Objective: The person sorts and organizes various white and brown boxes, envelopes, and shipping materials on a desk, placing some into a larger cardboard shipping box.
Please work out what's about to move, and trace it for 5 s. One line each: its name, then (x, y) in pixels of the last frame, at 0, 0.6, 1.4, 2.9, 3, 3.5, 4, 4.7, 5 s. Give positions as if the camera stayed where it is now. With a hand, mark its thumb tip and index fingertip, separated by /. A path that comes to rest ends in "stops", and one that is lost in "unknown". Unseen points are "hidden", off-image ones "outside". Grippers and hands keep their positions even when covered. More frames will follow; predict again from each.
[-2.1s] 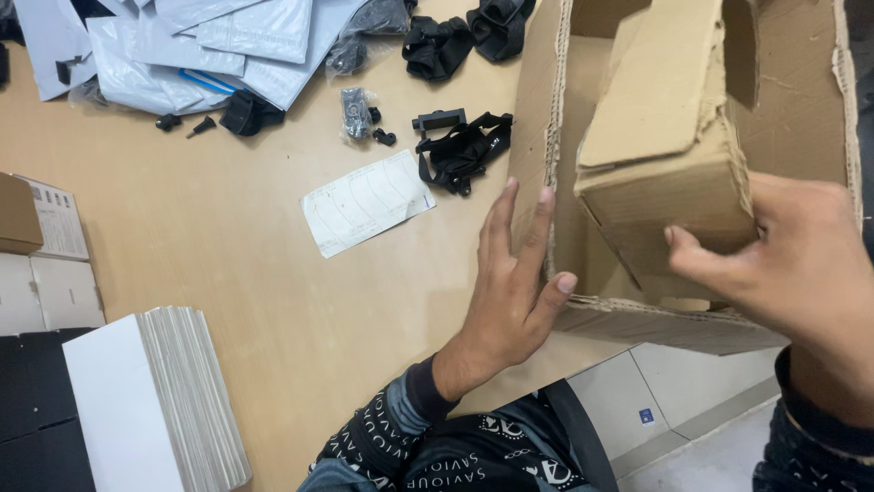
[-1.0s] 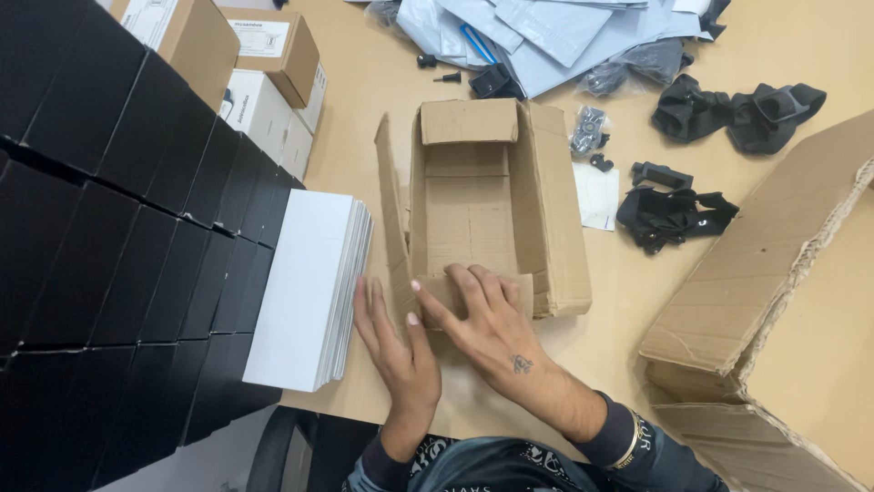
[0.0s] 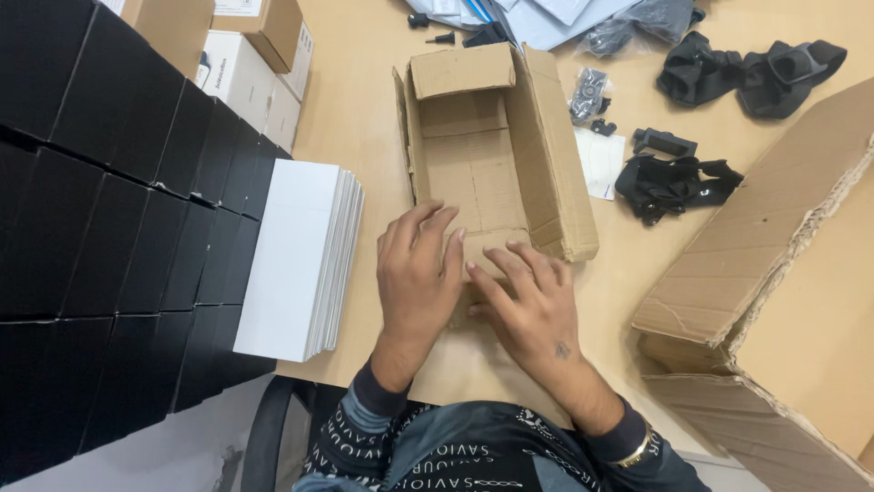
small brown cardboard box: (489, 171) (490, 204) (482, 208) (430, 199) stops
bunch of pale grey poly mailers: hidden hidden hidden hidden hidden outside outside (532, 148) (531, 190)
pale grey poly mailer: hidden hidden hidden hidden hidden hidden hidden (594, 191) (623, 238)
left hand: (456, 238)/(452, 212) (453, 125)/(466, 89) (419, 115)/(410, 85) (510, 151)/(514, 122) (523, 99)/(530, 76) (510, 53)/(510, 43) (504, 55)/(509, 51) (482, 150)/(478, 128) (478, 209)/(473, 186)
right hand: (481, 311)/(481, 272) (500, 310)/(493, 303) (472, 333)/(477, 292) (550, 171)/(547, 165) (566, 111)/(575, 101) (561, 11)/(560, 19) outside (563, 211)/(568, 192) (564, 286)/(578, 258)

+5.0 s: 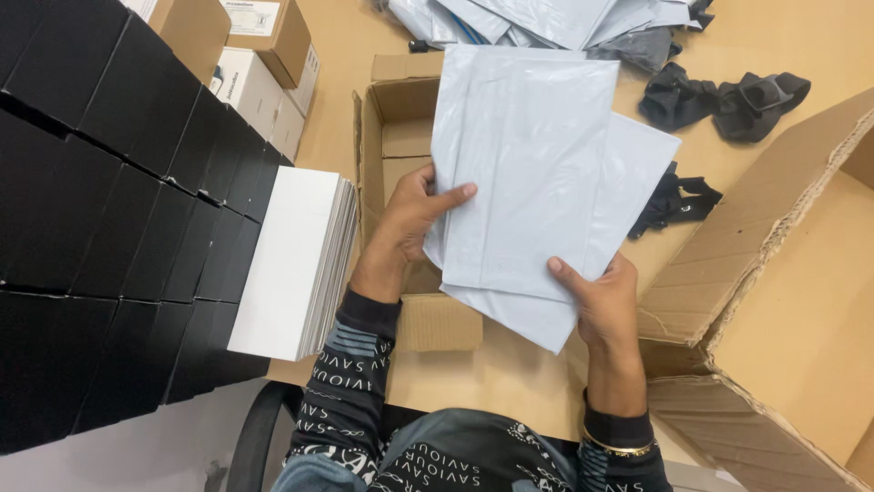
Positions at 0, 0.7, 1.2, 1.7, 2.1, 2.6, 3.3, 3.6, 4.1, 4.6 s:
bunch of pale grey poly mailers: (522, 171) (441, 118) (458, 98) (436, 132) (458, 137) (455, 126) (491, 115) (488, 112) (472, 94) (427, 175)
pale grey poly mailer: (608, 212) (574, 165) (567, 153) stops
left hand: (472, 189)/(467, 169) (406, 152)/(407, 137) (398, 156)/(386, 125) (381, 161)/(389, 158) (403, 147)/(385, 115) (433, 109)/(388, 55) (445, 144)/(429, 111) (425, 188)/(417, 168) (411, 167)/(406, 153) (406, 199)/(391, 166)
right hand: (554, 260)/(567, 235) (627, 162)/(688, 151) (462, 149)/(471, 125) (444, 157)/(466, 116) (487, 126)/(494, 100) (466, 136)/(486, 121) (502, 119)/(516, 93) (500, 123)/(507, 104) (564, 107)/(591, 80) (431, 206)/(444, 152)

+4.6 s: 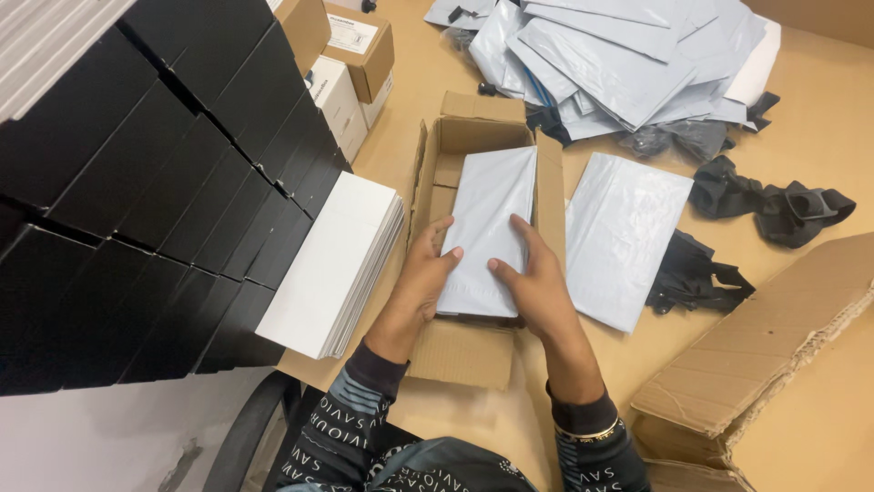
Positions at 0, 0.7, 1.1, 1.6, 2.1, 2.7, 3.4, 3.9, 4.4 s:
bunch of pale grey poly mailers: (489, 232) (467, 228) (457, 222) (459, 218) (468, 238) stops
bunch of pale grey poly mailers: (604, 71) (604, 71) (604, 71) (604, 71) (604, 71) (604, 71) (610, 91) (633, 206) (630, 259)
left hand: (462, 249)/(455, 215) (450, 294)/(429, 261) (452, 298)/(417, 278) (440, 275)/(446, 260) (473, 293)/(478, 261) (591, 165)/(577, 155) (585, 164)/(586, 162) (628, 213)/(618, 198) (583, 300)/(585, 261)
right hand: (490, 263)/(513, 216) (477, 255)/(491, 222) (464, 247)/(487, 213) (459, 251)/(483, 221) (498, 239)/(506, 216) (624, 164)/(642, 157) (662, 131)/(666, 139) (679, 279)/(662, 293) (655, 297)/(657, 268)

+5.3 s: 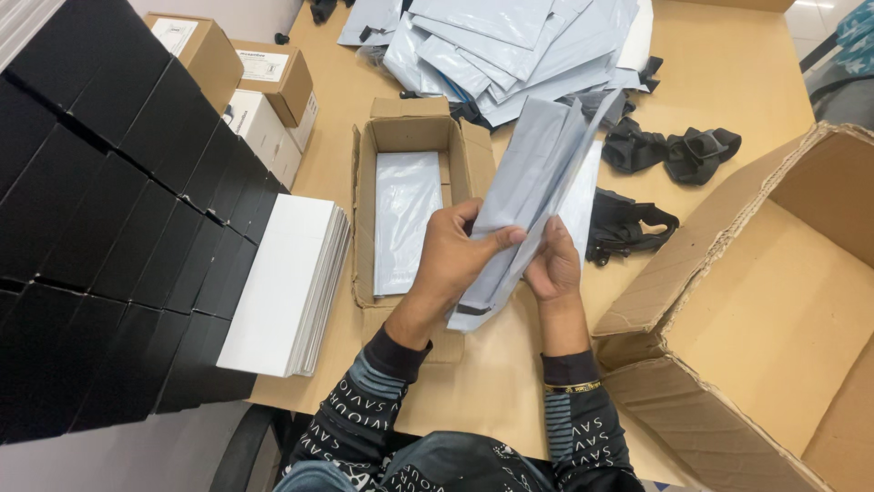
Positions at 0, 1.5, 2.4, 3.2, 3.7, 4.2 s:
bunch of pale grey poly mailers: (533, 205) (595, 303) (577, 348) (576, 362) (640, 372) (563, 366)
left hand: (521, 233)/(511, 225) (533, 300)/(524, 301) (530, 349)/(529, 325) (508, 362)/(512, 350) (503, 431)/(441, 370) (416, 378)/(418, 347)
right hand: (555, 222)/(540, 201) (595, 334)/(625, 317) (566, 369)/(590, 349) (575, 393)/(606, 366) (633, 416)/(638, 379) (546, 409)/(554, 368)

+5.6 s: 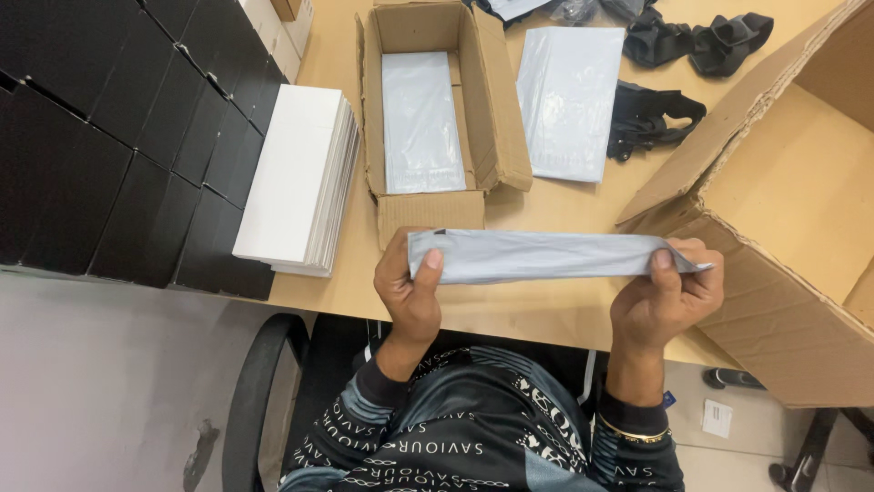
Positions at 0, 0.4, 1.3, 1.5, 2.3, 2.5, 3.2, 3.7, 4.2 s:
bunch of pale grey poly mailers: (553, 257) (541, 276) (531, 301) (530, 301) (553, 333) (528, 298) (427, 112) (417, 121) (416, 119)
left hand: (433, 252)/(440, 241) (443, 263)/(447, 246) (456, 307)/(451, 292) (459, 308)/(457, 294) (484, 285)/(464, 270) (473, 211)/(452, 197) (403, 99)/(402, 92) (420, 146)/(409, 136) (429, 150)/(420, 151)
right hand: (665, 254)/(670, 266) (633, 278)/(639, 279) (631, 285)/(645, 290) (638, 286)/(648, 291) (653, 340)/(649, 336) (626, 336)/(618, 332) (461, 133)/(457, 156) (435, 162)/(439, 174) (435, 157)/(450, 160)

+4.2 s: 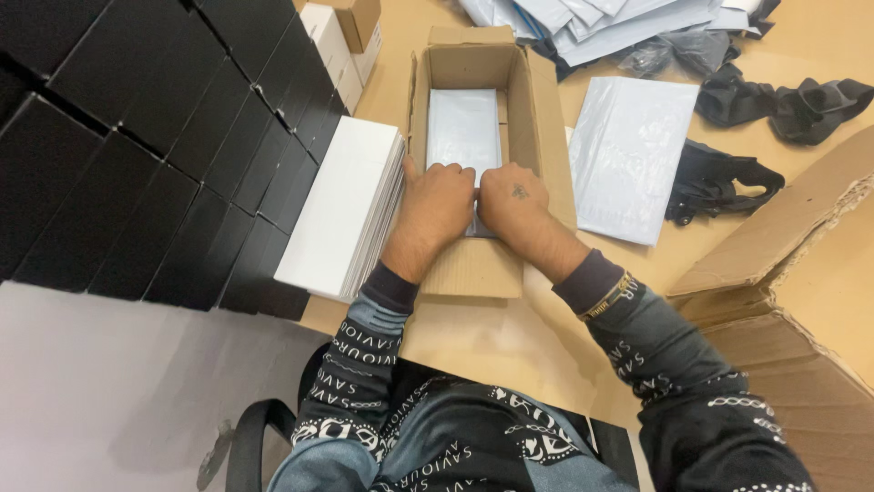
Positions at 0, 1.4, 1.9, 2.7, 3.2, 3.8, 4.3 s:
pale grey poly mailer: (631, 159) (614, 182) (668, 97) (514, 124) (521, 131) (525, 134) (510, 134)
bunch of pale grey poly mailers: hidden hidden hidden outside outside (608, 36) (615, 55)
left hand: (474, 191)/(465, 190) (591, 253)/(592, 230) (546, 186)/(512, 160) (468, 161)/(459, 156) (472, 159)/(472, 161) (479, 165)/(479, 159) (497, 184)/(474, 165)
right hand: (478, 195)/(493, 198) (622, 214)/(667, 195) (639, 174)/(646, 166) (619, 7)/(647, 32) (604, 3)/(654, 13) (633, 91)/(645, 87) (666, 81)/(679, 73)

